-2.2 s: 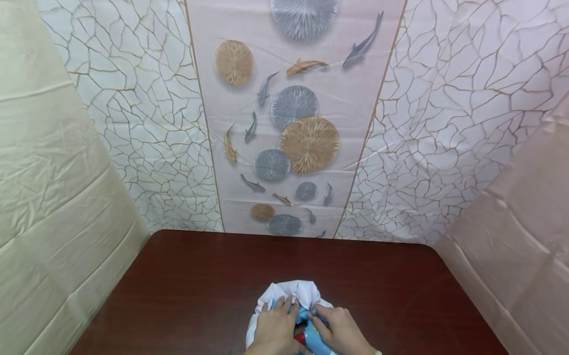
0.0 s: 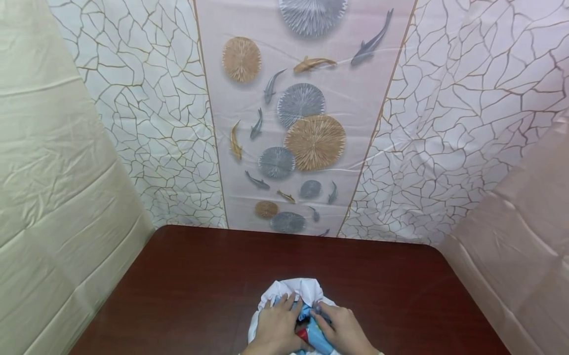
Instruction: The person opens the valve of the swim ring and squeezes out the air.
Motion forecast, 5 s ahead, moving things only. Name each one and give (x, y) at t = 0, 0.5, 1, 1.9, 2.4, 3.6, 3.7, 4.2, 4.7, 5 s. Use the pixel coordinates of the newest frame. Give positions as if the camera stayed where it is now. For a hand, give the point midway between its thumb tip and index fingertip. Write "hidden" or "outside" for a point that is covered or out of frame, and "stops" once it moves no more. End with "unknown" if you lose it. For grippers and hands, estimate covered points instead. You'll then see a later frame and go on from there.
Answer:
left hand: (313, 320) (315, 318) (288, 291) (266, 294) (237, 293) (261, 293) (261, 294) (278, 307) (274, 299) (269, 307)
right hand: (316, 312) (316, 311) (332, 300) (343, 317) (360, 305) (347, 286) (347, 286) (340, 285) stops

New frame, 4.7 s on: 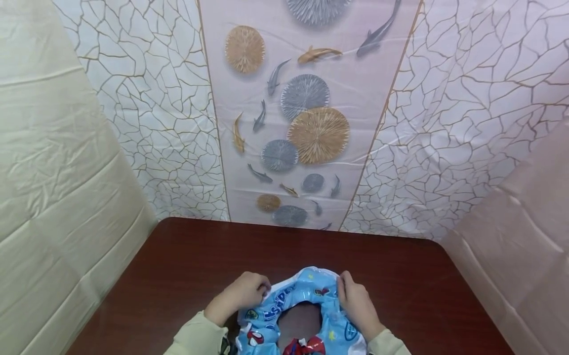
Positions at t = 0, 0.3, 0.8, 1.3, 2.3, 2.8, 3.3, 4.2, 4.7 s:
left hand: (276, 292) (271, 300) (262, 270) (249, 302) (248, 306) (229, 292) (243, 320) (246, 317) (234, 307)
right hand: (343, 280) (341, 280) (343, 282) (366, 314) (354, 308) (368, 306) (364, 322) (358, 324) (365, 322)

